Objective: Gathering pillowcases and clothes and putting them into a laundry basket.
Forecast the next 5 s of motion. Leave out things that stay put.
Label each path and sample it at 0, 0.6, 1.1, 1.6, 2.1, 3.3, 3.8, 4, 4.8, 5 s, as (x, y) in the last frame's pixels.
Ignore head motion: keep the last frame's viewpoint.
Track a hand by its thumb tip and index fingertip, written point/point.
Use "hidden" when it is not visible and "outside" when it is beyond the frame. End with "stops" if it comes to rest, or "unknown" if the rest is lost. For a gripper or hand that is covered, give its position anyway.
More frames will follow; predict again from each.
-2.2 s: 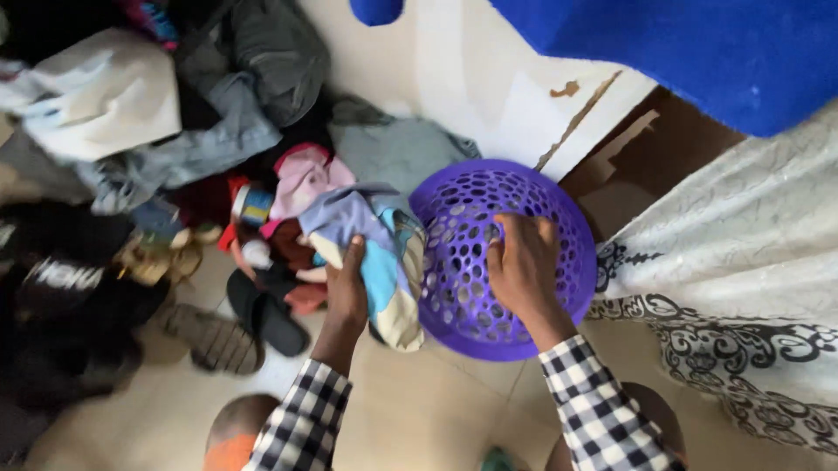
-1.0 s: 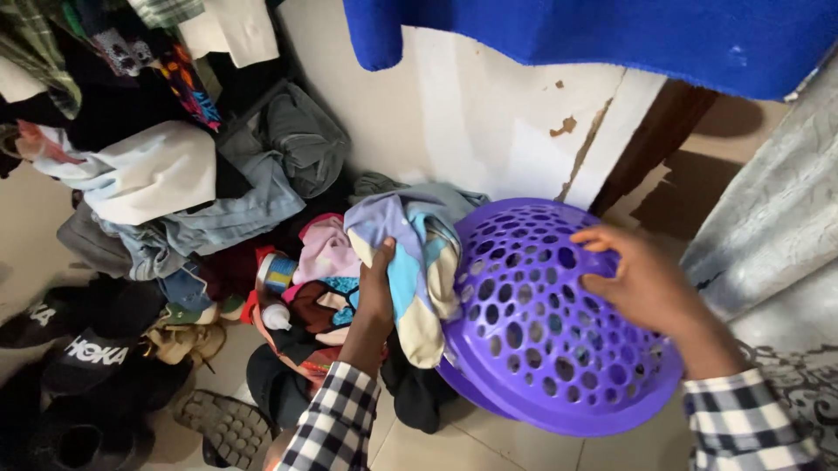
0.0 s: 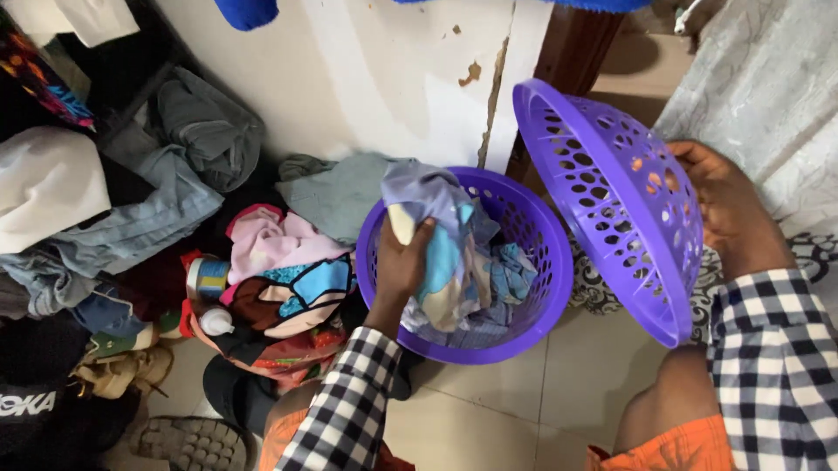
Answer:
purple perforated basket lid: (615, 209) (609, 203) (532, 240) (505, 261) (479, 265) (492, 273) (476, 278) (492, 269) stops
blue, lilac and cream patterned pillowcase: (435, 238) (457, 241) (442, 288) hidden hidden hidden hidden hidden hidden hidden
left hand: (430, 222)/(422, 218) (494, 289)/(466, 236) (429, 229)/(426, 226) (360, 220)/(375, 220) (368, 232)/(361, 224) (444, 240)/(418, 206) (418, 246)/(388, 219) (278, 250)/(326, 220) unknown
right hand: (664, 176)/(659, 154) (656, 168)/(651, 149) (580, 183)/(577, 165) (522, 214)/(514, 191) (479, 230)/(479, 199) (465, 222)/(471, 185) (474, 205)/(484, 185) (571, 147)/(501, 165) unknown

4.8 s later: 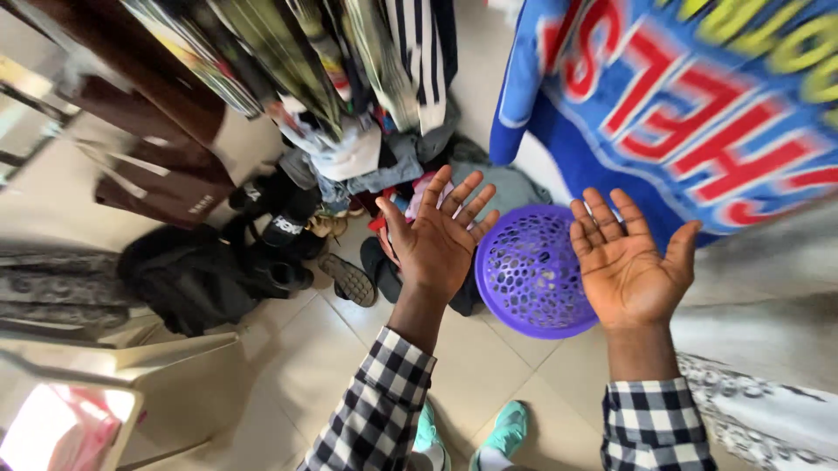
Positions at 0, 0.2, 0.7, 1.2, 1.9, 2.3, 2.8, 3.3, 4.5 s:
left hand: (379, 198)/(452, 166) (364, 174)/(463, 130) unknown
right hand: (705, 223)/(615, 191) (836, 197)/(675, 158) unknown

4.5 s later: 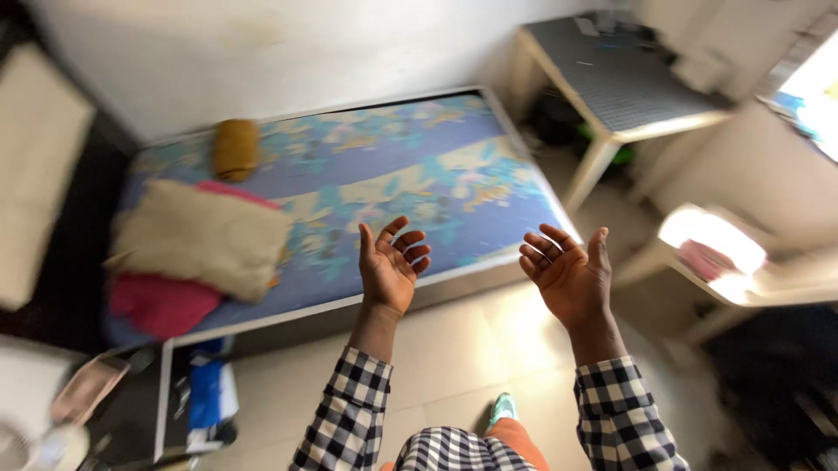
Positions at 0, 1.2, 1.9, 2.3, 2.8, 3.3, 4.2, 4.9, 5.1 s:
beige satin pillow: (203, 239) (203, 239) (203, 239) (203, 239) (203, 239) (203, 239) (203, 239) (203, 239) (224, 218)
left hand: (358, 224)/(405, 221) (277, 224)/(312, 206) (143, 247)/(186, 222) (100, 245)/(148, 222) (66, 209)/(109, 190) (56, 162)/(99, 149) (51, 173)/(83, 169) (125, 220)/(139, 226) (166, 233)/(172, 248)
right hand: (609, 229)/(543, 228) (441, 124)/(407, 152) (301, 132)/(279, 166) (262, 136)/(243, 169) (225, 105)/(207, 135) (212, 74)/(196, 103) (193, 82)/(193, 109) (205, 131)/(213, 149) (199, 148)/(218, 147)

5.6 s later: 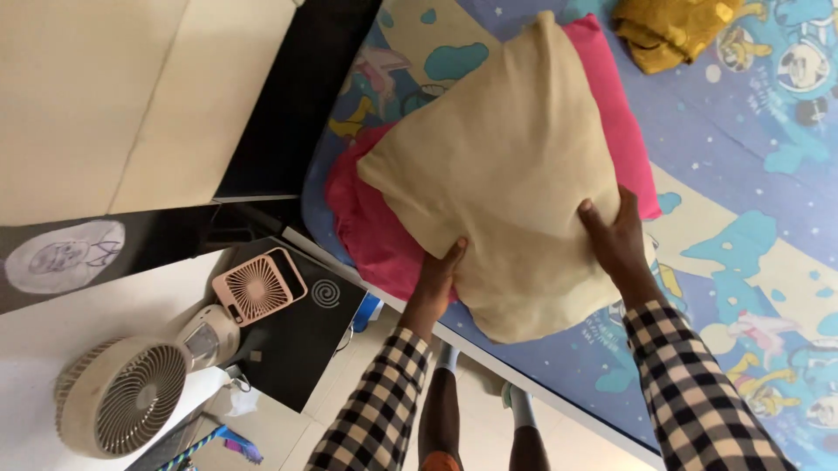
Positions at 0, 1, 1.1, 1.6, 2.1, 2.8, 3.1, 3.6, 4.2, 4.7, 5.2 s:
beige satin pillow: (504, 183) (565, 182) (577, 187) (658, 234) (715, 300) outside outside outside outside outside outside
left hand: (463, 244)/(448, 227) (566, 220)/(529, 156) (601, 222)/(547, 142) (772, 233)/(727, 186) outside outside outside outside outside outside outside
right hand: (582, 202)/(610, 185) (745, 182)/(693, 173) (767, 197)/(706, 191) outside outside outside outside outside outside outside outside

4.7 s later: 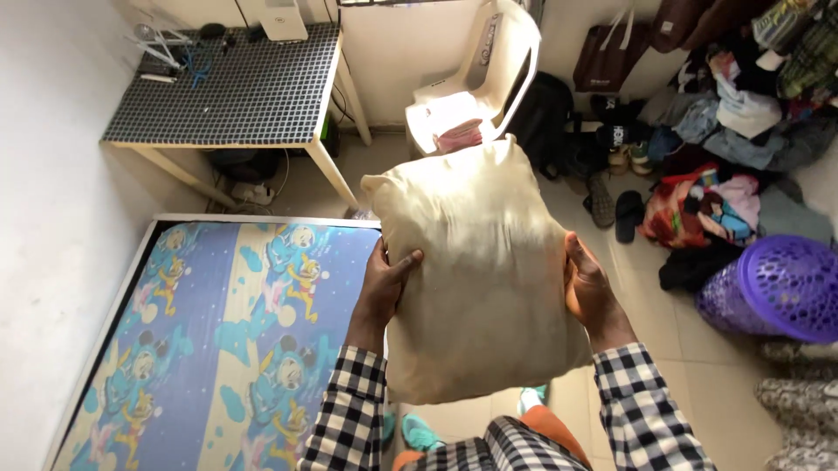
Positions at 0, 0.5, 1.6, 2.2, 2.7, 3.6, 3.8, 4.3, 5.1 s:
beige satin pillow: (474, 272) (535, 186) (450, 78) (362, 91) (352, 65) (348, 19) (327, 20) (297, 55) (286, 84)
left hand: (420, 254)/(406, 229) (487, 173)/(459, 163) (403, 60)/(388, 65) (312, 81)/(294, 84) (306, 56)/(287, 65) (307, 18)/(290, 28) (288, 21)/(271, 33) (267, 61)/(250, 75) (274, 102)/(264, 124)
right hand: (576, 233)/(539, 224) (631, 123)/(586, 130) (505, 7)/(485, 27) (394, 13)/(382, 33) outside/(362, 11) outside outside outside/(300, 17) (275, 26)/(282, 39)

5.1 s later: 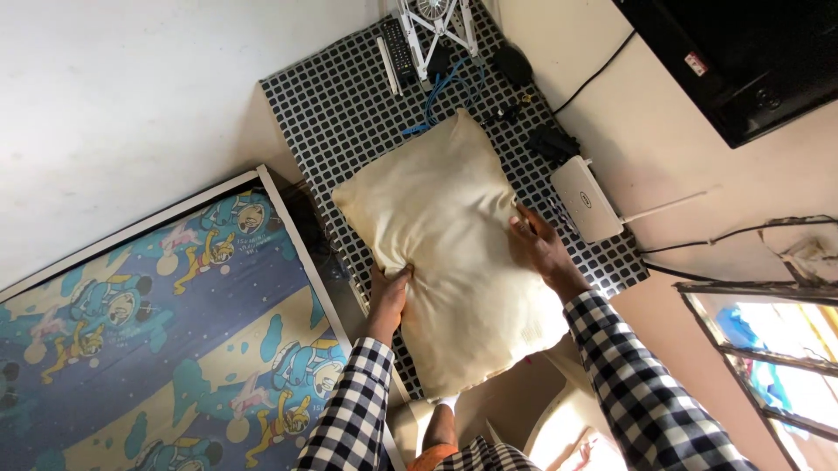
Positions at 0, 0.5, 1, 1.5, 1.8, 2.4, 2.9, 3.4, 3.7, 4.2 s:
left hand: (411, 267)/(383, 257) (407, 267)/(377, 263) (356, 281)/(367, 260) (332, 341)/(371, 290) (334, 422)/(382, 342) outside outside outside outside outside
right hand: (513, 219)/(515, 208) (533, 214)/(516, 227) (640, 225)/(574, 216) (719, 287)/(627, 255) (785, 376)/(667, 319) outside/(712, 465) outside outside outside outside

